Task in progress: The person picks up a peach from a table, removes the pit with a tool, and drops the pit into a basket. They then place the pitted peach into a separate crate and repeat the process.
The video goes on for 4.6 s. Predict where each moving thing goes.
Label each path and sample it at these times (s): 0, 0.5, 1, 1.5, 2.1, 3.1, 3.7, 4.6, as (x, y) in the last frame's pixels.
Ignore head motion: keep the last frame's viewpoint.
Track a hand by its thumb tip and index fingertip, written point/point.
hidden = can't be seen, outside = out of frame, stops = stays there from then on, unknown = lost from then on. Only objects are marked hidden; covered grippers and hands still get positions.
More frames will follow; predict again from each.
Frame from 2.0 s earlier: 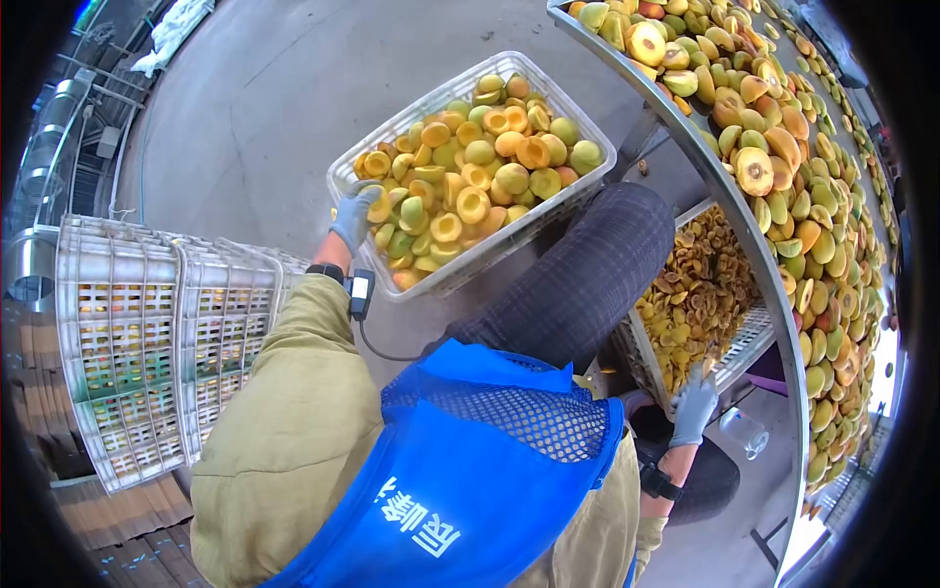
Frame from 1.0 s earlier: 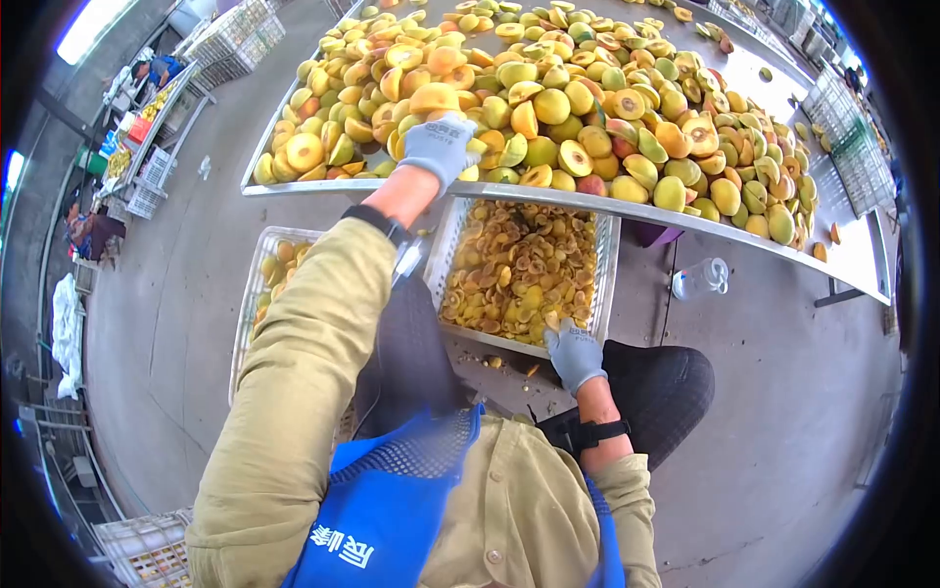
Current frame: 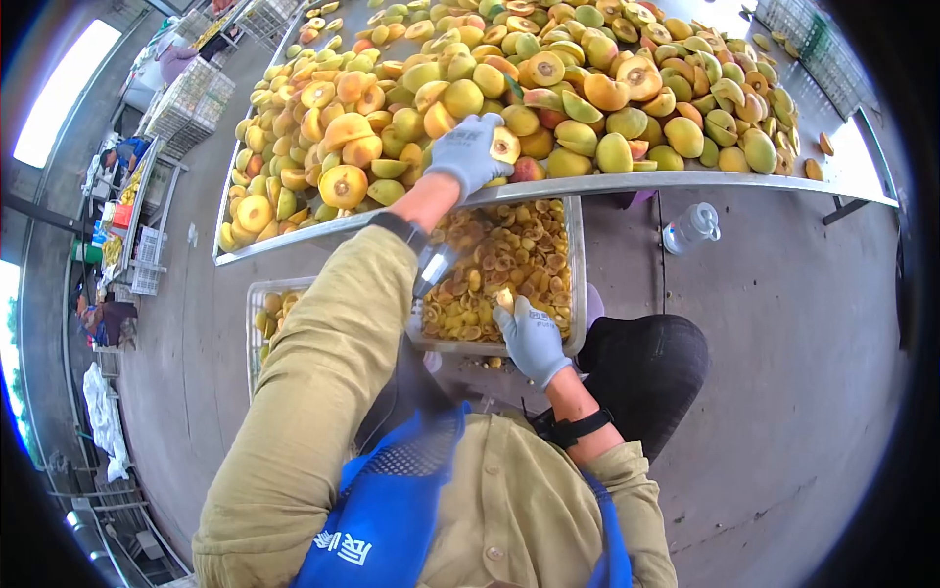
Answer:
wooden-handled pitting knife: (505, 301) (480, 248) (462, 265) (448, 296) (450, 310) (497, 333) (518, 321) (547, 306)
yellow peach half: (501, 144) (456, 218) (444, 229) (453, 244) (453, 251) (438, 264) hidden hidden
yellow-orange peach half: (520, 121) (520, 121) (520, 121) (520, 121) (520, 121) (520, 121) (520, 121) (479, 157)
left hand: (511, 163)/(497, 126) (421, 196)/(444, 182) (388, 207)/(434, 196) (409, 219)/(454, 213) (403, 228)/(454, 225) (408, 243)/(434, 241) (269, 399)/(262, 392) (486, 158)/(481, 138)
right hand: (498, 312)/(512, 314) (467, 270)/(478, 275) (442, 283)/(458, 278) (451, 294)/(431, 329) (467, 286)/(443, 331) (503, 320)/(487, 349) (512, 321)/(508, 332) (535, 314)/(531, 321)

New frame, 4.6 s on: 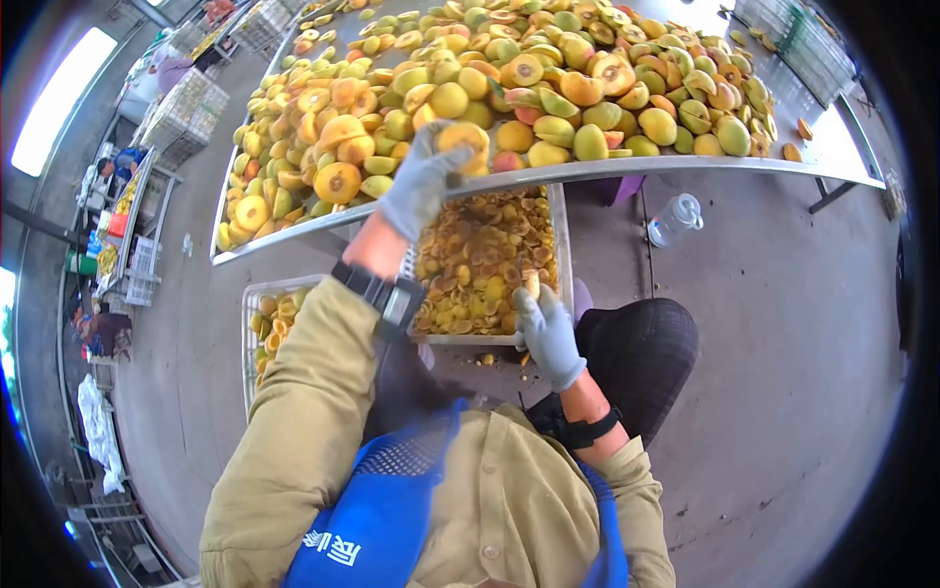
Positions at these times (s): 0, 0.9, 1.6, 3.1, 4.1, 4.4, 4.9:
wooden-handled pitting knife: (532, 285) (449, 260) (453, 278) (428, 317) (482, 302) (508, 316) (507, 298)
yellow-orange peach half: (463, 147) (432, 269) (431, 256) (432, 292) (306, 265) hidden hidden
left hand: (469, 147)/(464, 131) (411, 246)/(430, 226) (382, 234)/(419, 219) (420, 266)/(450, 272) (276, 259)/(291, 249) (269, 370)/(257, 364) (378, 168)/(376, 151)
right hand: (520, 293)/(518, 302) (444, 275)/(453, 261) (441, 301)/(459, 293) (435, 312)/(431, 353) (475, 312)/(477, 325) (505, 328)/(518, 326) (498, 312)/(514, 307)

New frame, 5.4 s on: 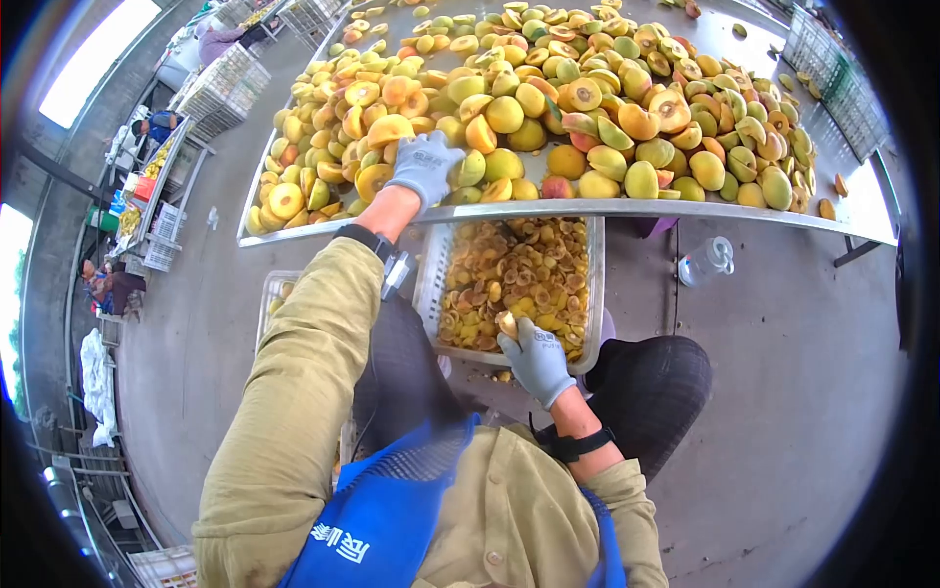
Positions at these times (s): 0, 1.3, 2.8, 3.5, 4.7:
wooden-handled pitting knife: (507, 325) (467, 299) (531, 325) (516, 325) (472, 303)
yellow peach half: (445, 159) (443, 274) (316, 302) hidden hidden
round yellow peach half: (505, 113) (505, 113) (505, 113) (505, 113) (460, 269)
left hand: (445, 185)/(459, 160) (392, 253)/(443, 242) (307, 287)/(318, 273) (509, 126)/(501, 93) (405, 254)/(455, 245)
right hand: (505, 337)/(517, 332) (448, 317)/(467, 311) (524, 335)/(533, 343) (511, 337)/(527, 336) (458, 325)/(474, 328)

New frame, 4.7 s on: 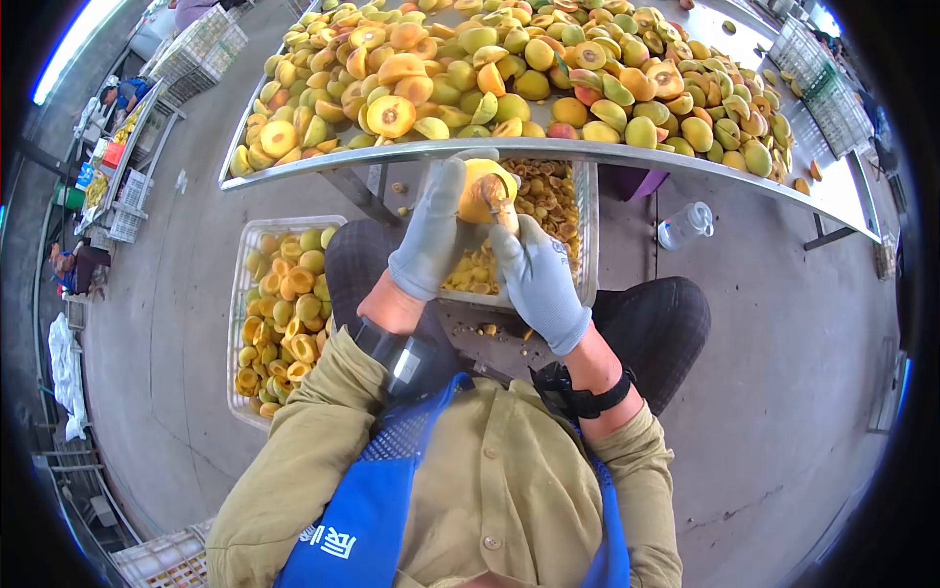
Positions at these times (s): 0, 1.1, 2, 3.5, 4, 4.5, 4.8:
wooden-handled pitting knife: (504, 216) (499, 224) (532, 263) (540, 239) (528, 219) (520, 232) (516, 234)
round yellow peach half: (483, 190) (490, 188) (292, 250) hidden hidden hidden hidden
yellow peach half: hidden hidden hidden (463, 93) (485, 189) (500, 195) (493, 203)
left hand: (445, 159)/(487, 160) (462, 156)/(496, 158) (282, 232)/(293, 220) (473, 98)/(463, 80) (481, 191)/(487, 167) (491, 191)/(498, 166) (464, 176)/(491, 164)
right hand: (493, 235)/(502, 245) (502, 228)/(486, 265) (529, 261)/(517, 281) (535, 240)/(527, 259) (518, 233)/(512, 250) (519, 243)/(503, 258) (503, 251)/(510, 262)

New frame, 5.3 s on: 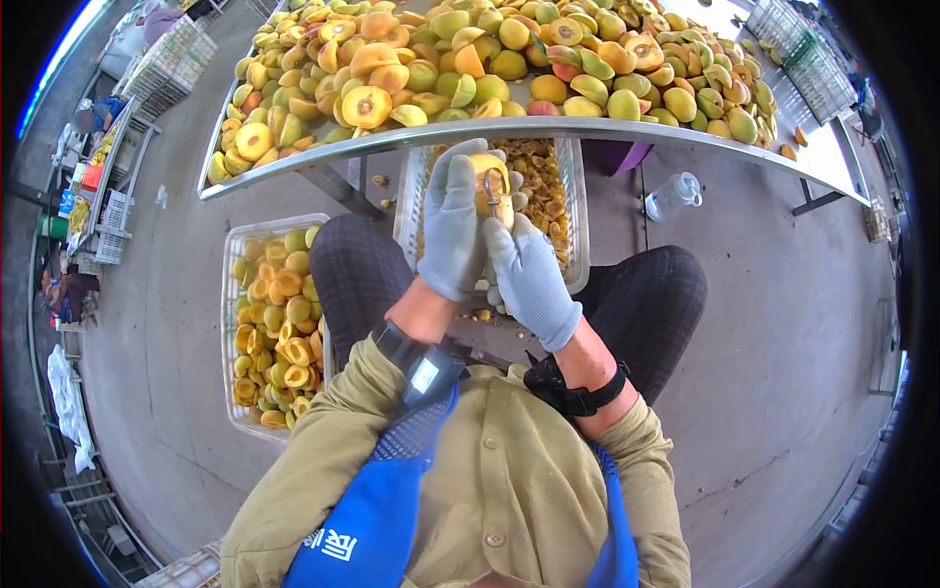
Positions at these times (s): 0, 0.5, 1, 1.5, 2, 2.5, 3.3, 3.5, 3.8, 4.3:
wooden-handled pitting knife: (501, 210) (488, 213) (511, 217) (513, 245) (523, 233) (534, 235) (503, 213) (478, 211) (478, 215) (475, 222)
yellow peach half: (488, 181) (483, 178) (504, 175) (308, 167) hidden hidden hidden hidden hidden hidden
green-skinned peach half: (464, 93) (464, 93) (464, 93) (464, 93) (464, 93) (467, 83) (452, 179) (465, 185) stops
left hand: (459, 159)/(483, 146) (454, 158)/(480, 147) (463, 155)/(495, 147) (271, 158)/(289, 144) (246, 249)/(239, 238) (476, 97)/(454, 77) (445, 163)/(453, 144) (418, 155)/(454, 141) (412, 154)/(457, 145) (433, 156)/(469, 160)
right hand: (488, 224)/(489, 245) (497, 210)/(487, 258) (530, 209)/(514, 234) (510, 238)/(500, 265) (522, 231)/(511, 255) (530, 232)/(518, 255) (492, 237)/(505, 242) (467, 239)/(488, 244) (468, 235)/(479, 233) (463, 242)/(474, 243)

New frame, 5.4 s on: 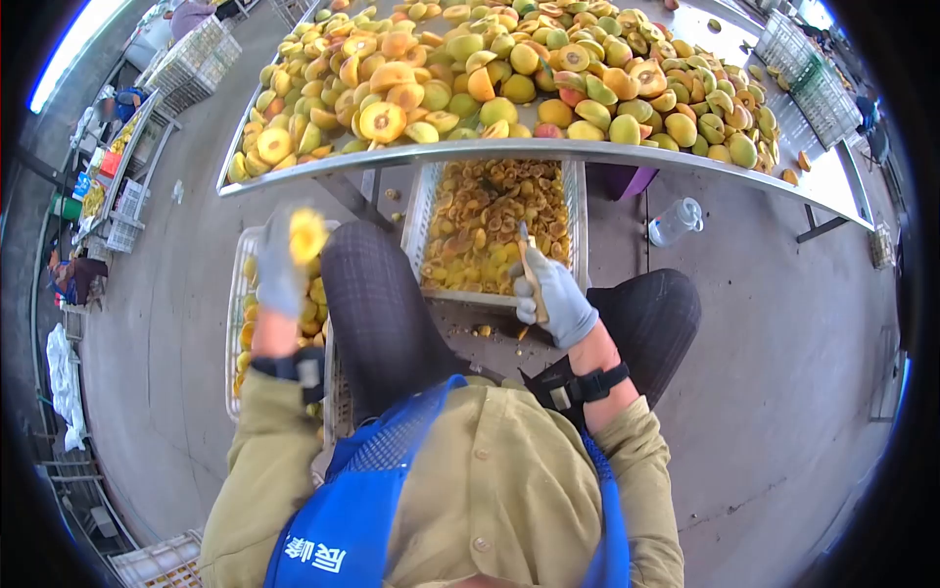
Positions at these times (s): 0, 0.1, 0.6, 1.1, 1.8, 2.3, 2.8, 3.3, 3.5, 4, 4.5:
wooden-handled pitting knife: (529, 260) (530, 258) (548, 242) (554, 234) (532, 172) (536, 179) (510, 206) (506, 198) (498, 204) (492, 225) (484, 218)
orange peach half: (480, 85) (480, 85) (480, 83) (472, 83) (491, 160) (506, 178) (488, 174) (498, 170) (495, 173) (495, 201) (476, 184)
left hand: (290, 212)/(306, 206) (275, 247)/(281, 236) (492, 91)/(474, 82) (486, 78)/(476, 72) (480, 141)/(484, 132) (520, 175)/(523, 158) (446, 142)/(477, 140) (456, 140)/(488, 140) (459, 140)/(485, 141) (493, 172)/(507, 177) (448, 153)/(481, 162)
right hand: (533, 245)/(514, 275) (537, 247)/(514, 276) (546, 245)/(532, 261) (547, 240)/(540, 251) (526, 180)/(513, 198) (528, 193)/(543, 189) (501, 225)/(507, 227) (492, 214)/(500, 214) (479, 217)/(491, 222) (493, 225)/(486, 261) (494, 213)/(473, 238)

